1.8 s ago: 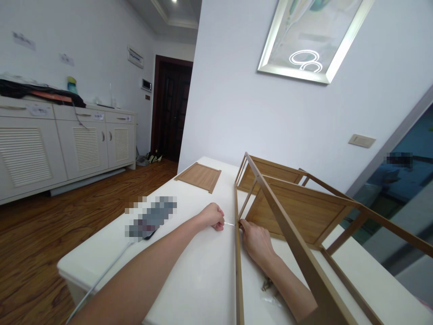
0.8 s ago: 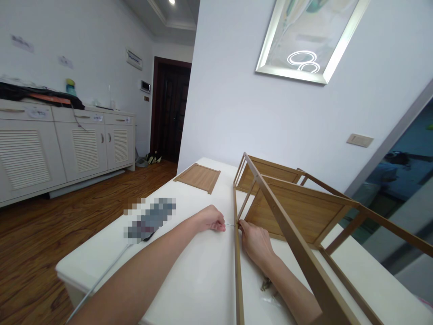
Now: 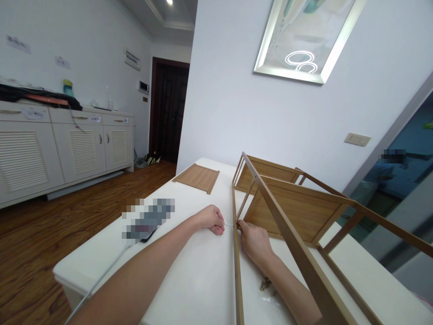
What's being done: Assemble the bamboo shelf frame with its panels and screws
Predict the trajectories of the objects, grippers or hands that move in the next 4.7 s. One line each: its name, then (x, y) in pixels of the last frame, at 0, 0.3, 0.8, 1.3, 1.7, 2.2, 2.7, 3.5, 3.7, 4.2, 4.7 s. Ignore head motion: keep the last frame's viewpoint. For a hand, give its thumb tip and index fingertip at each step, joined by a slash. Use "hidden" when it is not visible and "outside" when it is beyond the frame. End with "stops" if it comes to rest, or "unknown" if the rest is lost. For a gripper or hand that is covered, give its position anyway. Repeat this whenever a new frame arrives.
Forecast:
bamboo shelf frame with panels: (295, 214) (295, 214) (296, 215) (296, 215) (297, 215) (300, 216) (300, 217) (299, 216) (300, 216) (302, 218) (303, 219)
left hand: (226, 227)/(222, 223) (227, 225)/(223, 222) (223, 223)/(222, 223) (223, 222)/(221, 223) (221, 222)/(223, 227) (231, 219)/(226, 223) (229, 225)/(225, 219) (222, 227)/(225, 229) (227, 224)/(228, 226) (238, 225)/(233, 229) (225, 224)/(221, 224)

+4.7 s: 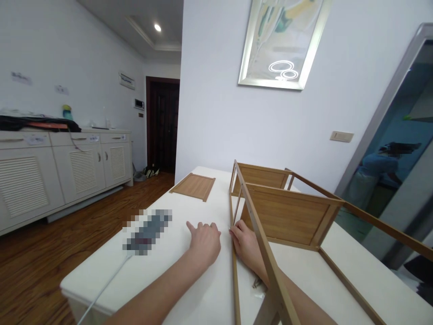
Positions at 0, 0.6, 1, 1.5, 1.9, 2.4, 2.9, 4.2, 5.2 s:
small silver hex key: (229, 231) (229, 231) (229, 231) (235, 222) (224, 211) (230, 183) (229, 182) (236, 183) (236, 186)
left hand: (217, 229)/(215, 230) (185, 226)/(177, 222) (193, 226)/(188, 223) (232, 222)/(237, 222) (222, 212)/(221, 218) (229, 186)/(227, 186) (226, 182)/(229, 180) (231, 181)/(232, 180) (233, 187)/(231, 190)

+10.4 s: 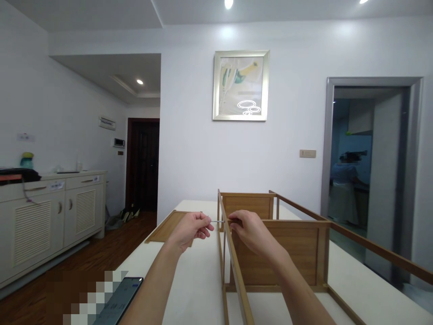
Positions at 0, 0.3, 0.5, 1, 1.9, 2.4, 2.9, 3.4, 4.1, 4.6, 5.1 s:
left hand: (214, 217)/(209, 224) (215, 218)/(208, 223) (215, 218)/(208, 222) (212, 221)/(210, 220) (212, 210)/(210, 219) (210, 209)/(211, 229) (211, 210)/(209, 226) (211, 210)/(210, 226) (212, 212)/(211, 226) (211, 215)/(211, 227) (212, 216)/(213, 227)

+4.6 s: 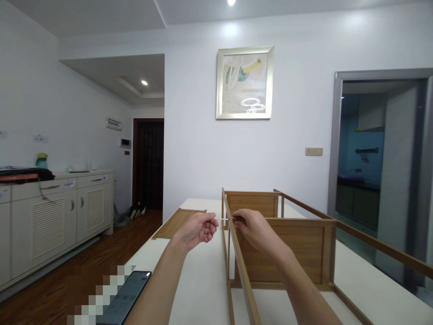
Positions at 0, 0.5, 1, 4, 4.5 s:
bamboo shelf frame with panels: (281, 254) (282, 254) (282, 253) (269, 235) (279, 235)
right hand: (237, 220)/(231, 221) (238, 220)/(231, 220) (238, 221)/(231, 221) outside unknown

